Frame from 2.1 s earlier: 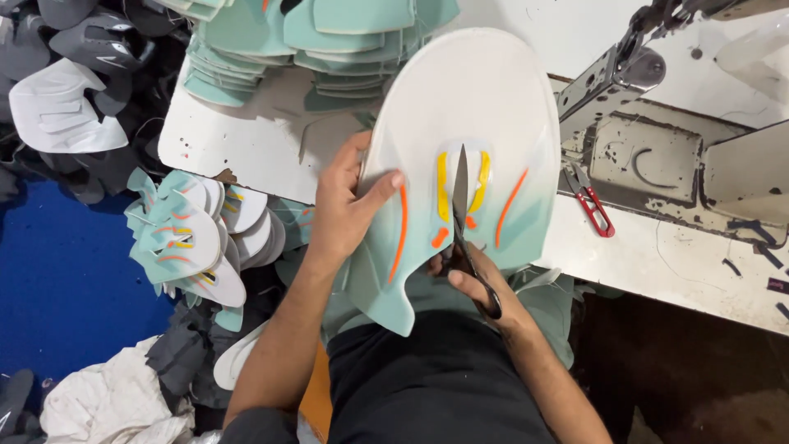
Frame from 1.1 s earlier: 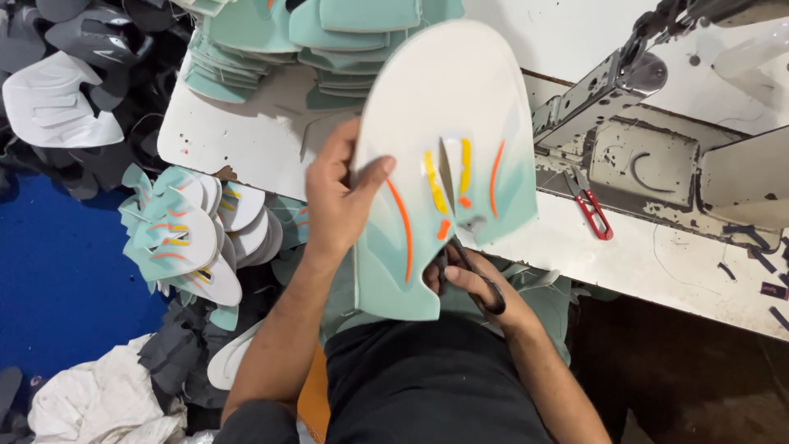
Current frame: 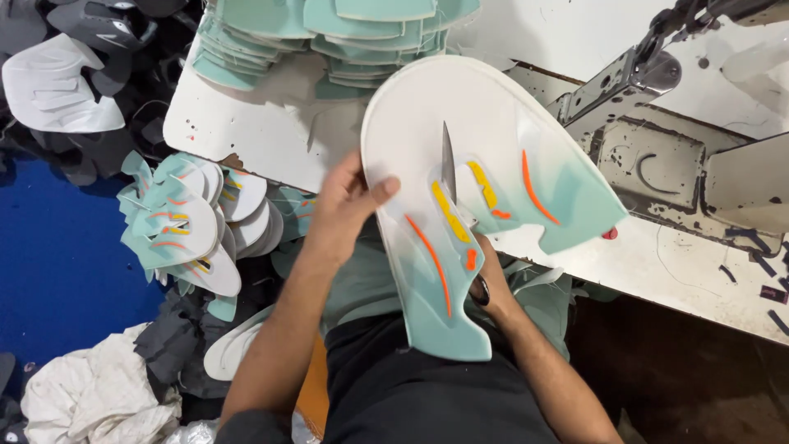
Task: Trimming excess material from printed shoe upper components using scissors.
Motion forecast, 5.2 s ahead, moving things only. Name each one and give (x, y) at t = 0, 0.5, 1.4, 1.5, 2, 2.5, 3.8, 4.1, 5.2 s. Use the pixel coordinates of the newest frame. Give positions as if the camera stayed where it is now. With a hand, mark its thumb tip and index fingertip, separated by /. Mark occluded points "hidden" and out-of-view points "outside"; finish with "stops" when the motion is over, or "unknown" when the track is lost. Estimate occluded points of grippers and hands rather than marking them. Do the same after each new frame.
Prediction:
large black-handled scissors: (452, 201) (456, 180) (445, 186) (444, 184) (435, 197) (438, 191) (447, 184) (457, 198) (466, 193)
white and mint shoe upper: (462, 185) (473, 186) (479, 184) (477, 182) (474, 183) (477, 161) (456, 157) (464, 178) (468, 213)
left hand: (400, 188)/(401, 164) (406, 198)/(406, 168) (397, 211)/(394, 186) (388, 202)/(386, 177) (378, 203)/(361, 173) (398, 196)/(385, 163) (403, 186)/(399, 161) (411, 200)/(408, 179) (410, 204)/(409, 187)
right hand: (443, 259)/(437, 236) (444, 270)/(443, 241) (443, 272)/(445, 244) (444, 274)/(445, 245) (430, 268)/(428, 260) (438, 268)/(440, 240) (445, 268)/(448, 236) (445, 267)/(450, 234) (476, 267)/(482, 241)

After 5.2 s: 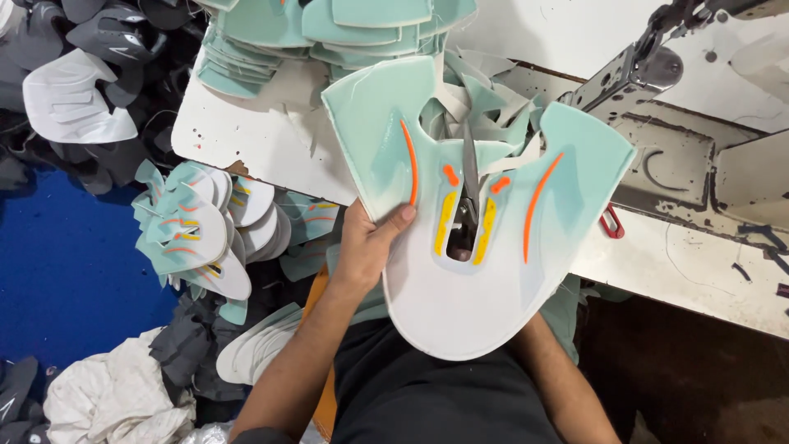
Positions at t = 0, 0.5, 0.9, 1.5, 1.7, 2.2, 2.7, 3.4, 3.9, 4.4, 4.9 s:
large black-handled scissors: (470, 195) (460, 199) (469, 208) (458, 208) (458, 205) (455, 218) (455, 217) (453, 219) (475, 218) (498, 218) (521, 217)
white and mint shoe upper: (466, 216) (443, 231) (451, 240) (38, 175) (88, 213) (174, 275) stops
white and mint shoe upper: hidden hidden hidden hidden hidden hidden outside (404, 99) (416, 133) (482, 177) (411, 131)
left hand: (408, 207)/(408, 190) (397, 207)/(400, 182) (408, 213)/(414, 186) (49, 225)/(5, 215) (65, 250)/(16, 285) unknown
right hand: (481, 269)/(487, 243) (475, 267)/(483, 239) (467, 262)/(477, 231) (447, 249)/(450, 262) (446, 243)/(447, 255) (443, 255)/(448, 269) (444, 257)/(449, 272) (443, 257)/(444, 268) (460, 248)/(456, 233) (453, 260)/(458, 232) (476, 245)/(467, 241)

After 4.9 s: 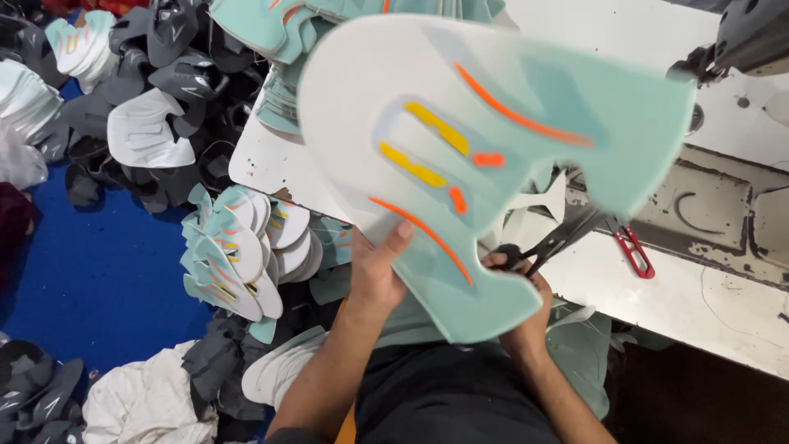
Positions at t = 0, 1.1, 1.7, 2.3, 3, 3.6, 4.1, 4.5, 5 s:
large black-handled scissors: (549, 244) (544, 232) (501, 227) (491, 245) (500, 252) (493, 262) (493, 265) (484, 252) (490, 256)
white and mint shoe upper: (444, 154) (463, 165) (424, 128) (454, 155) (467, 168) (480, 186) (486, 199) (481, 186) (493, 208)
left hand: (411, 227)/(404, 188) (434, 240)/(427, 202) (418, 204)/(411, 178) (440, 217)/(437, 194) (447, 228)/(445, 203) (432, 222)/(437, 201) (435, 231)/(442, 204) (434, 189)/(419, 157) (448, 209)/(440, 178)
right hand: (502, 269)/(494, 265) (508, 265)/(499, 263) (490, 310)/(463, 293) (474, 310)/(473, 281) (486, 294)/(484, 296) (495, 312)/(490, 313) (485, 307)/(487, 311) (477, 297)/(476, 312) (479, 298)/(475, 308)

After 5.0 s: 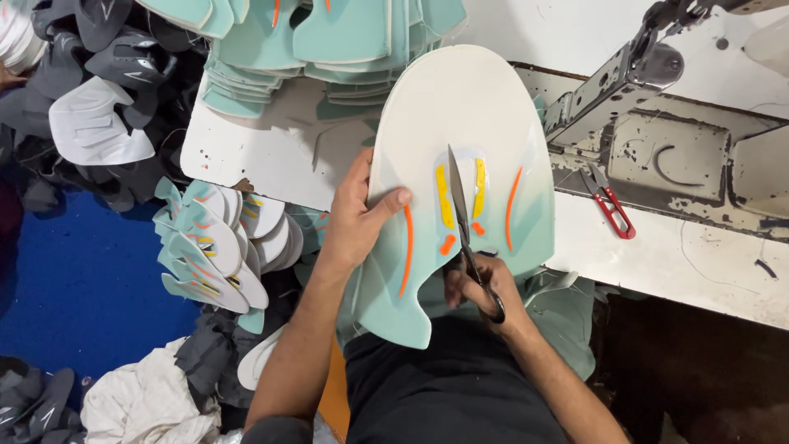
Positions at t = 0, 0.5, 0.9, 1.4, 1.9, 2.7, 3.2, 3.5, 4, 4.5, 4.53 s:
large black-handled scissors: (464, 232) (465, 236) (470, 220) (459, 193) (430, 194) (427, 194) (431, 189) (428, 175) (447, 195) (453, 203) (453, 202)
white and mint shoe upper: (459, 185) (460, 199) (470, 211) (470, 207) (452, 199) (458, 178) (454, 154) (428, 148) (437, 169) (454, 191) (450, 189)
left hand: (411, 191)/(400, 157) (419, 180)/(407, 144) (429, 194)/(420, 157) (397, 193)/(384, 156) (371, 215)/(364, 185) (364, 218)/(346, 178) (374, 217)/(358, 170) (381, 210)/(367, 171) (396, 207)/(388, 183) (408, 219)/(405, 193) (408, 218)/(403, 191)
right hand: (456, 277)/(453, 287) (454, 280)/(446, 273) (452, 275)/(447, 251) (455, 262)/(449, 245) (428, 265)/(418, 256) (431, 277)/(429, 277) (445, 273)/(442, 249) (443, 279)/(439, 256) (453, 276)/(444, 274) (474, 270)/(465, 265) (479, 272)/(469, 266)

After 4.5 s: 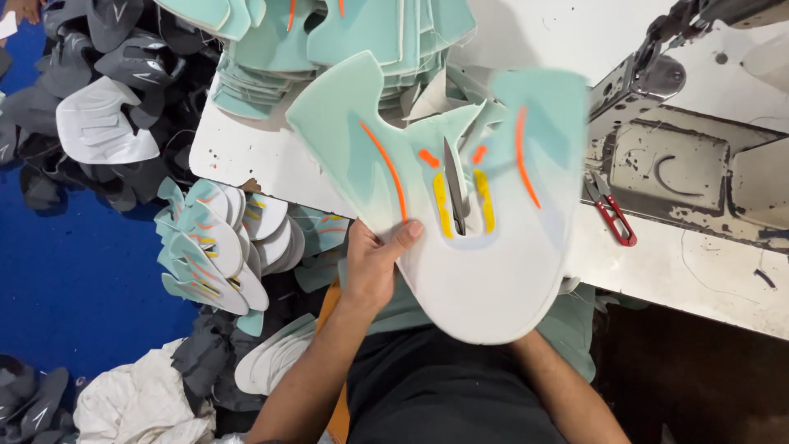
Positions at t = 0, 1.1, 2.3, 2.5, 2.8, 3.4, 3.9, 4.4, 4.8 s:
large black-handled scissors: (459, 212) (459, 212) (457, 223) (456, 220) (457, 225) (469, 224) (459, 238) (455, 216) (456, 212)
white and mint shoe upper: (461, 200) (449, 246) (45, 187) (118, 202) (188, 238) stops
white and mint shoe upper: hidden hidden hidden hidden hidden (334, 19) (369, 108) (389, 133) (397, 134)
left hand: (418, 227)/(413, 200) (402, 226)/(404, 206) (38, 222)/outside (92, 226)/(50, 270) (238, 30)/outside (277, 45)/(239, 37) (367, 197)/(351, 166) (381, 207)/(369, 172) (392, 209)/(384, 179)
right hand: (483, 283)/(474, 277) (491, 271)/(489, 249) (447, 260)/(452, 275) (449, 257)/(454, 274) (450, 264)/(454, 278) (459, 266)/(459, 280) (453, 278)/(450, 288) (452, 299)/(438, 262) (448, 283)/(450, 264)

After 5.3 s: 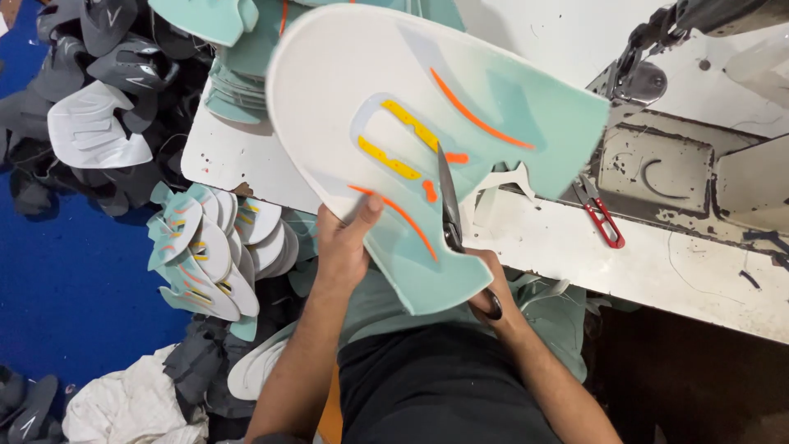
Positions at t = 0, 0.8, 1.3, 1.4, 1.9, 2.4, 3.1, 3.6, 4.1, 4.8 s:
large black-handled scissors: (452, 228) (451, 238) (443, 241) (439, 238) (446, 239) (449, 232) (443, 212) (429, 198) (441, 218) (431, 218)
white and mint shoe upper: (407, 146) (424, 159) (415, 169) (417, 162) (439, 187) (441, 193) (438, 213) (449, 203) (466, 214) (462, 201)
left hand: (381, 205)/(379, 181) (376, 191)/(367, 163) (369, 179)/(355, 152) (366, 170)/(345, 142) (388, 188)/(372, 158) (390, 194)/(378, 171) (392, 204)/(379, 175) (368, 205)/(349, 164) (381, 228)/(375, 201) (370, 211)/(356, 173)
right hand: (446, 274)/(455, 275) (455, 282)/(459, 287) (440, 281)/(452, 295) (438, 284)/(441, 291) (438, 285)/(436, 286) (445, 280)/(446, 285) (435, 273)/(431, 260) (439, 273)/(437, 254) (445, 278)/(445, 255) (456, 288)/(453, 261)

